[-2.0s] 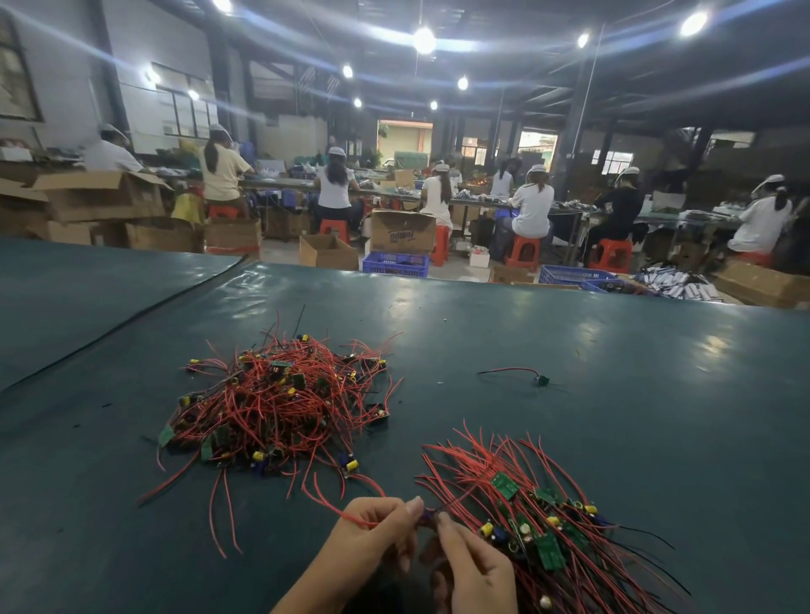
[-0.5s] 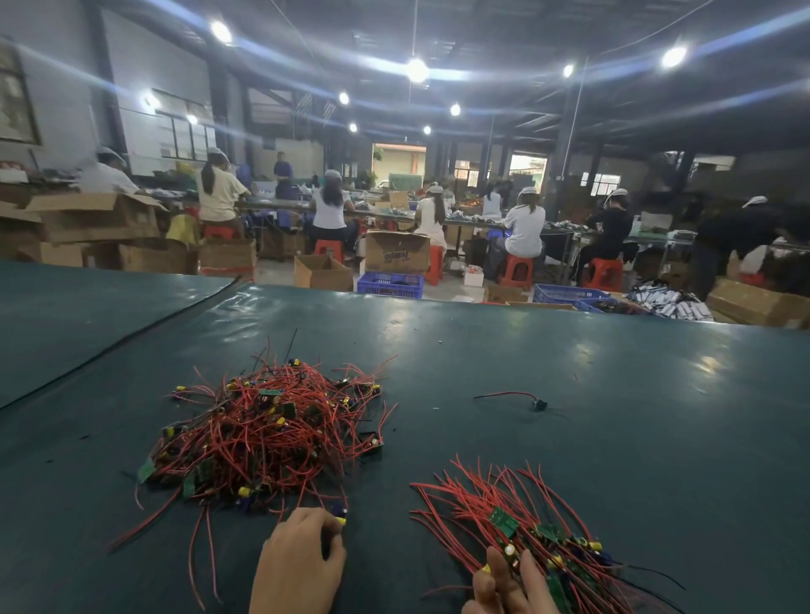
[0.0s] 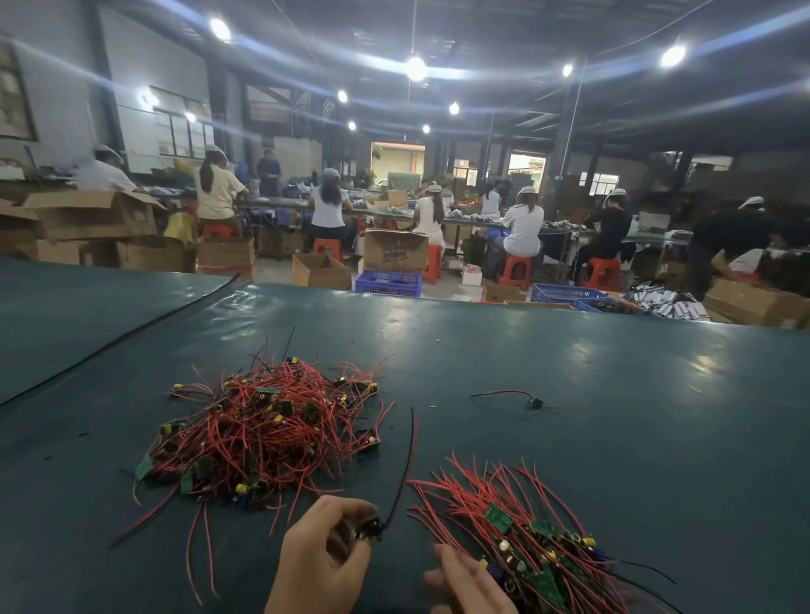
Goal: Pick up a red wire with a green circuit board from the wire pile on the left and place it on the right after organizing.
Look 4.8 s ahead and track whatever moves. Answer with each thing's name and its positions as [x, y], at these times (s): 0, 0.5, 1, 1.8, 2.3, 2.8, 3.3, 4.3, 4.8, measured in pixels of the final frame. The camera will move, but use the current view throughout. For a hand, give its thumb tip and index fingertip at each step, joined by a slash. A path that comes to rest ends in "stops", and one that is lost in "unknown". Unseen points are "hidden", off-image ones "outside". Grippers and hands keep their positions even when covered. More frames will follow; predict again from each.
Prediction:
small circuit board with red wires: [370, 529] [410, 553] [408, 547] [420, 559] [404, 556] [381, 541] [409, 557] [353, 492] [423, 611]
left hand: [363, 540]/[381, 519] [397, 565]/[401, 565] [389, 520]/[410, 531] [429, 542]/[424, 564] [438, 561]/[417, 565] [409, 544]/[395, 547] [446, 567]/[427, 568] [353, 481]/[367, 509] [434, 574]/outside
right hand: [438, 558]/[424, 568] [513, 486]/[514, 462] [403, 557]/[398, 568] [415, 562]/[409, 565] [431, 549]/[417, 549] [515, 529]/[503, 514] [423, 558]/[414, 578] [541, 536]/[459, 532] [416, 569]/[402, 595]

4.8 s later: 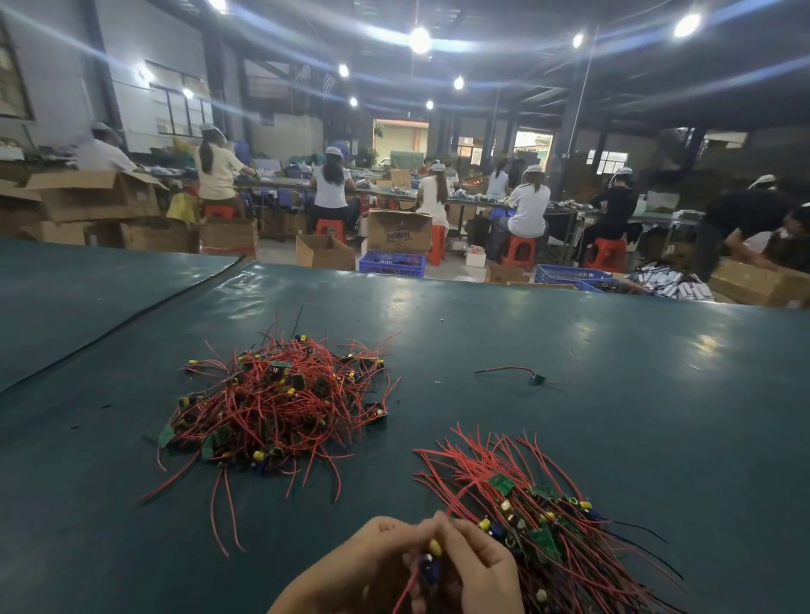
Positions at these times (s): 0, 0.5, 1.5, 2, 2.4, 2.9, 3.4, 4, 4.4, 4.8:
small circuit board with red wires: [432, 558] [407, 521] [404, 518] [400, 511] [405, 512] [549, 526] [522, 535] [545, 604] stops
small circuit board with red wires: [375, 411] [375, 411] [375, 411] [375, 411] [375, 411] [375, 411] [375, 411] [375, 411] [388, 425] [400, 437]
left hand: [441, 528]/[437, 568] [448, 512]/[446, 533] [442, 501]/[418, 557] [431, 495]/[402, 558] [443, 496]/[446, 542] [418, 504]/[402, 517] [358, 491]/[344, 455] [402, 453]/[390, 425] [390, 439]/[377, 403] [403, 435]/[403, 418]
right hand: [424, 524]/[412, 546] [416, 520]/[412, 540] [426, 508]/[411, 529] [512, 490]/[500, 499] [429, 508]/[414, 511] [565, 487]/[540, 481] [488, 523]/[495, 494] [386, 551]/[379, 531] [379, 558]/[370, 536] [383, 557]/[378, 530]

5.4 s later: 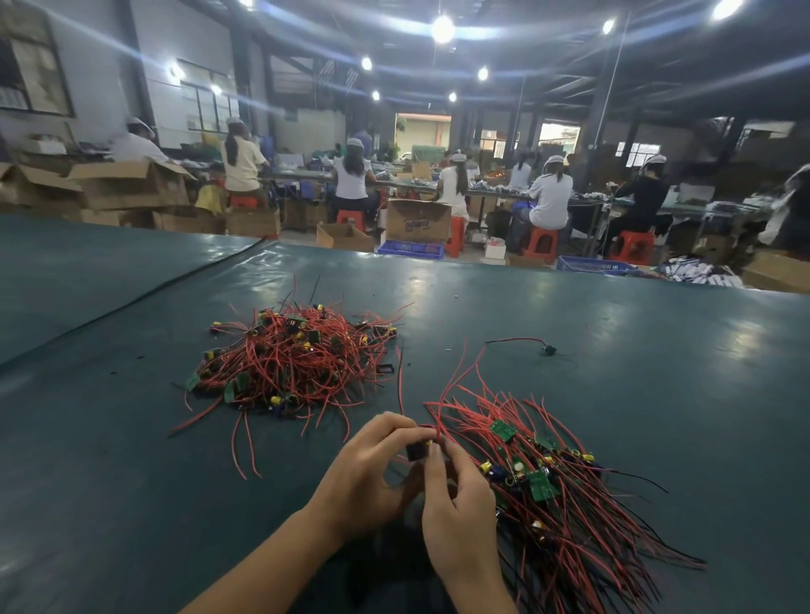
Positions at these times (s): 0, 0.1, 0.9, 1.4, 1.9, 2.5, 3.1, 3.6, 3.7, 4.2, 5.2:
small circuit board with red wires: [419, 448] [419, 452] [424, 443] [428, 437] [437, 444] [445, 456] [419, 460] [419, 448] [425, 452] [405, 455] [396, 424]
left hand: [433, 461]/[435, 427] [432, 464]/[436, 433] [406, 427]/[402, 456] [424, 424]/[433, 454] [431, 441]/[409, 478] [452, 460]/[447, 475] [434, 449]/[418, 481] [430, 433]/[428, 473] [431, 437]/[431, 478] [421, 447]/[405, 474] [403, 410]/[414, 428]
right hand: [427, 447]/[417, 431] [431, 442]/[427, 425] [433, 415]/[428, 421] [434, 429]/[428, 428] [451, 429]/[442, 428] [456, 431]/[447, 438] [508, 413]/[503, 417] [429, 428]/[412, 442] [434, 430]/[416, 443] [507, 415]/[490, 412] [406, 450]/[395, 429]

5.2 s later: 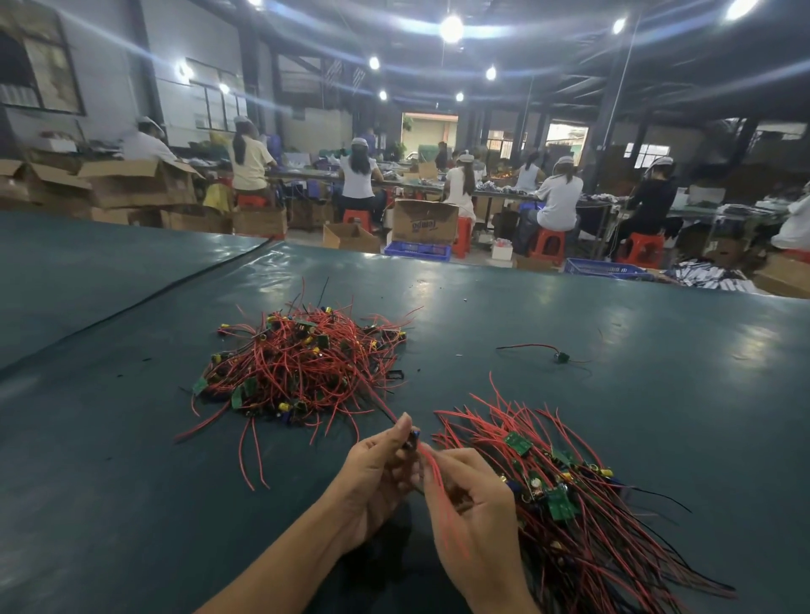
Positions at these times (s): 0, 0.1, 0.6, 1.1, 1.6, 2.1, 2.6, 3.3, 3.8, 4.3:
small circuit board with red wires: [411, 438] [411, 442] [452, 450] [443, 454] [434, 459] [441, 459] [436, 456] [513, 444] [514, 463] hidden
left hand: [417, 423]/[428, 441] [418, 422]/[434, 442] [455, 473]/[453, 458] [452, 463]/[464, 487] [448, 447]/[428, 504] [448, 455]/[457, 501] [451, 455]/[441, 501] [413, 444]/[410, 453] [346, 430]/[331, 395] [334, 429]/[312, 398]
right hand: [420, 465]/[409, 443] [435, 462]/[420, 444] [461, 440]/[437, 459] [443, 445]/[421, 470] [526, 428]/[508, 426] [451, 438]/[417, 455] [451, 432]/[427, 487] [533, 448]/[497, 445] [538, 470]/[506, 461] [497, 456]/[496, 450]

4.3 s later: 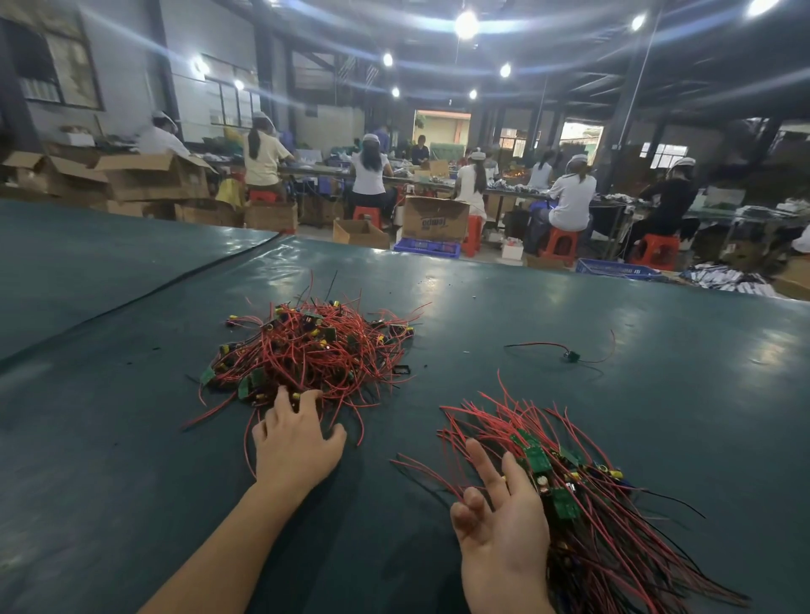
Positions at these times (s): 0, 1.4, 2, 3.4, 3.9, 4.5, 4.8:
small circuit board with red wires: [295, 400] [368, 396] [432, 475] [444, 454] [446, 455] [432, 446] [448, 457]
left hand: [339, 421]/[317, 390] [371, 391]/[374, 382] [443, 439]/[462, 464] [433, 411]/[448, 465] [453, 444]/[440, 486] [449, 433]/[439, 478] [462, 447]/[448, 490]
right hand: [503, 453]/[503, 447] [477, 440]/[477, 434] [438, 448]/[435, 446] [457, 436]/[444, 448] [461, 436]/[450, 429] [504, 420]/[487, 427] [469, 429]/[458, 433]

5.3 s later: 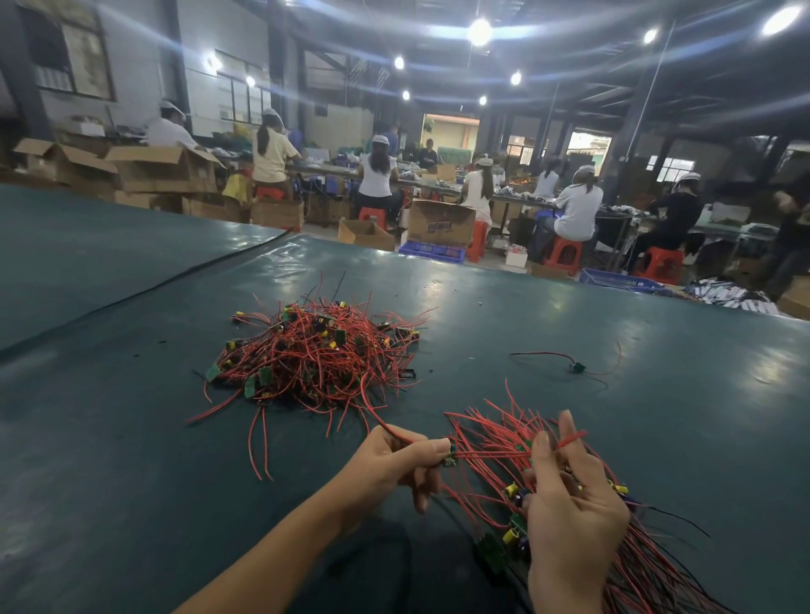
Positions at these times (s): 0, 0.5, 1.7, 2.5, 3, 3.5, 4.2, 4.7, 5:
small circuit board with red wires: [448, 454] [443, 441] [437, 448] [458, 429] [459, 437] [456, 450] [456, 460] stops
left hand: [452, 444]/[430, 486] [446, 428]/[453, 457] [444, 426]/[458, 440] [476, 457]/[480, 457] [453, 426]/[461, 451] [472, 441]/[476, 490] [473, 453]/[443, 508] [476, 459]/[471, 513] [475, 461]/[438, 507]
right hand: [539, 434]/[566, 411] [533, 435]/[546, 419] [442, 453]/[439, 446] [484, 436]/[474, 437] [472, 438]/[452, 443] [463, 445]/[446, 457] [529, 438]/[507, 445] [474, 441]/[439, 456] [562, 437]/[525, 439]

